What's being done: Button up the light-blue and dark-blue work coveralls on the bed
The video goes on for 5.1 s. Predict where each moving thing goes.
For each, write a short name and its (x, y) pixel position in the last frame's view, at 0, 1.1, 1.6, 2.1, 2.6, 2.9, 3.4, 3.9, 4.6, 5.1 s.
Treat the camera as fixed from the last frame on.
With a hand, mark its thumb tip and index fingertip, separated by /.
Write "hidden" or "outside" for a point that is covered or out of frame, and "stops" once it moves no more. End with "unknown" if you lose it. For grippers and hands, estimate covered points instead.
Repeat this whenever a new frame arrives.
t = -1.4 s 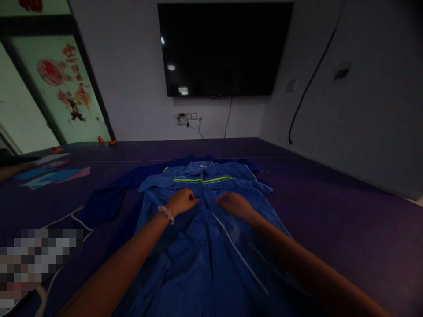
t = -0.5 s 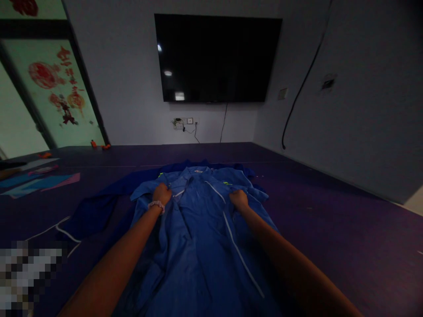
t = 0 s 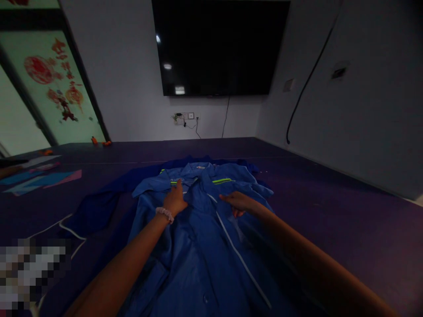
light-blue work shirt with yellow stripe: (204, 231) (202, 230) (200, 229) (202, 228) (202, 222) (202, 218) (202, 217) stops
left hand: (187, 203)/(180, 181) (190, 252)/(197, 245) (201, 306)/(202, 298) (194, 198)/(194, 197) stops
right hand: (219, 197)/(227, 211) (208, 262)/(228, 277) (214, 234)/(230, 247) (219, 192)/(214, 192) (200, 178)/(200, 176) (205, 169)/(205, 169) (204, 178)/(201, 172) (209, 177)/(202, 172) (203, 176)/(200, 175) (205, 183)/(199, 179)

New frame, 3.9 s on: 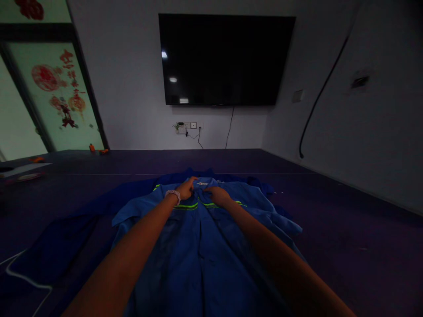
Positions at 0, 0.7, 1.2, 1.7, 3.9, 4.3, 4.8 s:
light-blue work shirt with yellow stripe: (201, 245) (202, 246) (203, 249) (204, 258) hidden (203, 259) (205, 252)
right hand: (212, 197)/(203, 191) (204, 195)/(201, 193) (207, 205)/(200, 198) (209, 205)/(208, 197) (224, 252)/(219, 258) (201, 189)/(199, 188) (206, 194)/(205, 193)

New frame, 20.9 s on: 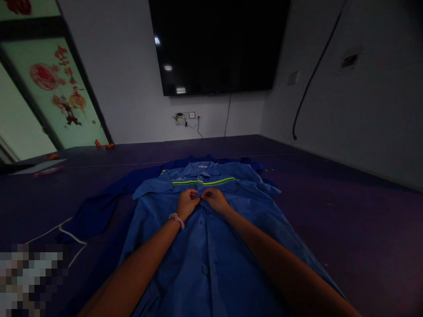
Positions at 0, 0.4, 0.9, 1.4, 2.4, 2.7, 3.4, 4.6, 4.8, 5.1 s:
left hand: (198, 200)/(199, 194) (200, 199)/(199, 195) (199, 197)/(196, 195) (206, 222)/(204, 225) (203, 227)/(203, 228) (200, 226)/(205, 227) (200, 224)/(202, 224) (205, 222)/(202, 225) stops
right hand: (202, 197)/(201, 197) (205, 195)/(201, 196) (205, 195)/(203, 194) (209, 215)/(209, 218) (215, 219)/(213, 221) (212, 222)/(209, 224) (210, 222)/(204, 224) stops

